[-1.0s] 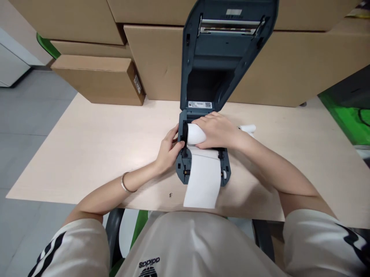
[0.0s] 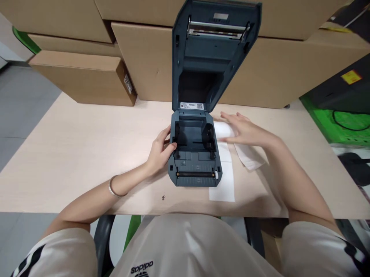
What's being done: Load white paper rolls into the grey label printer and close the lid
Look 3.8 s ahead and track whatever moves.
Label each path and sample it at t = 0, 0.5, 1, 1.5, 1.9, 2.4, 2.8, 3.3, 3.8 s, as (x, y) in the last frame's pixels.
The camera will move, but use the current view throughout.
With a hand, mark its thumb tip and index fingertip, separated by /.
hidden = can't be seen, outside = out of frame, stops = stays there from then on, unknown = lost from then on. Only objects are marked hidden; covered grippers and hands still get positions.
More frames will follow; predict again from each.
grey label printer lid: (210, 54) (210, 54) (210, 54) (210, 54) (210, 54) (210, 54) (210, 54) (208, 98) (205, 139)
small white paper roll: (250, 156) (257, 138) (193, 127) (193, 140) (191, 135) stops
left hand: (175, 142)/(175, 124) (175, 143)/(175, 124) (175, 143)/(175, 124) (176, 143)/(176, 124) (175, 143)/(175, 124) (180, 143)/(175, 124) (181, 143)/(175, 124) (165, 133)/(174, 121) (160, 132)/(171, 120)
right hand: (222, 137)/(217, 116) (249, 144)/(244, 138) (194, 134)/(188, 131) (203, 142)/(189, 136) (209, 165)/(193, 160) (194, 178)/(183, 168) (189, 194)/(184, 183) unknown

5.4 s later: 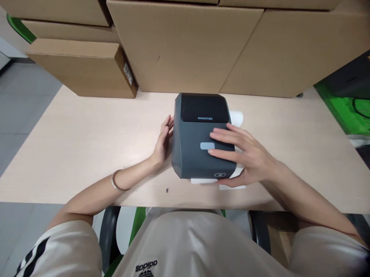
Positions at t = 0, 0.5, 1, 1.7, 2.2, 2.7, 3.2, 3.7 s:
grey label printer lid: (203, 137) (224, 46) (222, 41) (218, 35) stops
large white label roll: (236, 119) (236, 119) (236, 119) (236, 119) (236, 119) (231, 119) (196, 117) (195, 118)
small white paper roll: (203, 181) (203, 181) (203, 181) (226, 116) (246, 129) (250, 130) stops
left hand: (167, 126)/(173, 115) (188, 138)/(178, 113) (190, 136)/(176, 113) (179, 133)/(172, 110) stops
right hand: (215, 178)/(209, 148) (295, 3)/outside unknown

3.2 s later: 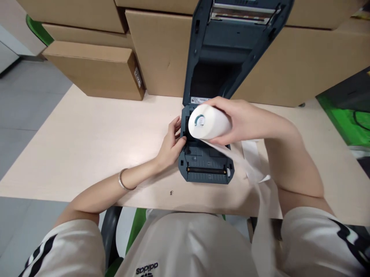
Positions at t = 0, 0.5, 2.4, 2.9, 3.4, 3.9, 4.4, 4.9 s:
grey label printer lid: (230, 46) (230, 46) (216, 137) (209, 141) stops
large white label roll: (209, 122) (203, 122) (209, 193) stops
left hand: (187, 137)/(181, 116) (186, 138)/(181, 116) (167, 127)/(176, 116) (191, 147)/(184, 116) (187, 147)/(184, 116) (173, 133)/(178, 118) stops
right hand: (212, 139)/(200, 113) (201, 130)/(194, 113) (244, 114)/(215, 97) (203, 173)/(201, 120) (207, 169)/(199, 125) (213, 179)/(206, 155) (212, 179)/(210, 155) (211, 175)/(201, 167)

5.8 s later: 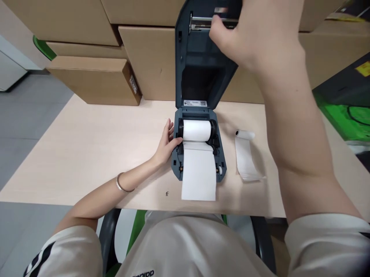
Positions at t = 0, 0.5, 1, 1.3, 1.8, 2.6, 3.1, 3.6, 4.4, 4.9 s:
grey label printer lid: (209, 51) (211, 52) (211, 52) (211, 52) (211, 52) (211, 52) (211, 52) (211, 52) (211, 52) (208, 92)
large white label roll: (197, 130) (195, 129) (244, 98) (231, 120) (227, 120) stops
small white paper roll: (245, 135) (245, 135) (244, 134) (244, 134) (244, 134) (197, 124) (194, 127) (195, 135) (195, 132) (195, 132)
left hand: (180, 138)/(171, 117) (179, 140)/(179, 117) (181, 139)/(180, 116) (180, 139)/(180, 116) (181, 138)/(179, 117) (180, 140)/(179, 117) (182, 139)/(182, 122) (181, 141)/(179, 117) (188, 137)/(181, 116) (169, 125)/(179, 116)
right hand: (222, 16)/outside (196, 139)/(194, 125) (235, 121)/(233, 88) (231, 130)/(226, 113) (239, 137)/(237, 118) (199, 128)/(194, 123) (196, 119)/(187, 122) (207, 161)/(205, 166) (195, 184)/(191, 169) unknown

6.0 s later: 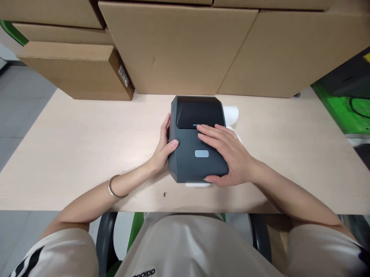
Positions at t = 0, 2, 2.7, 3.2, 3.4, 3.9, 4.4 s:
grey label printer lid: (198, 140) (212, 40) stops
large white label roll: (231, 115) (231, 115) (231, 115) (231, 115) (224, 117) (224, 114) (192, 124)
small white paper roll: (197, 185) (197, 185) (255, 126) (248, 129) stops
left hand: (176, 140)/(172, 113) (183, 137)/(177, 114) (175, 136)/(178, 115) stops

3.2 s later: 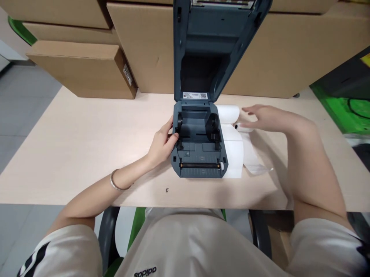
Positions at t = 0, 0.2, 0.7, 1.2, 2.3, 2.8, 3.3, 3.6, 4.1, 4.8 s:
grey label printer lid: (214, 40) (214, 40) (214, 40) (214, 40) (214, 40) (206, 99) (202, 134) stops
large white label roll: (228, 115) (226, 113) (231, 106) (195, 120) (201, 188) stops
left hand: (178, 131)/(179, 113) (178, 132)/(178, 113) (178, 133)/(179, 113) (178, 133)/(179, 114) (174, 128)/(178, 112) (161, 121)/(170, 113) (177, 134)/(167, 107) (179, 139)/(171, 111) (180, 140)/(173, 110) (180, 139)/(176, 110)

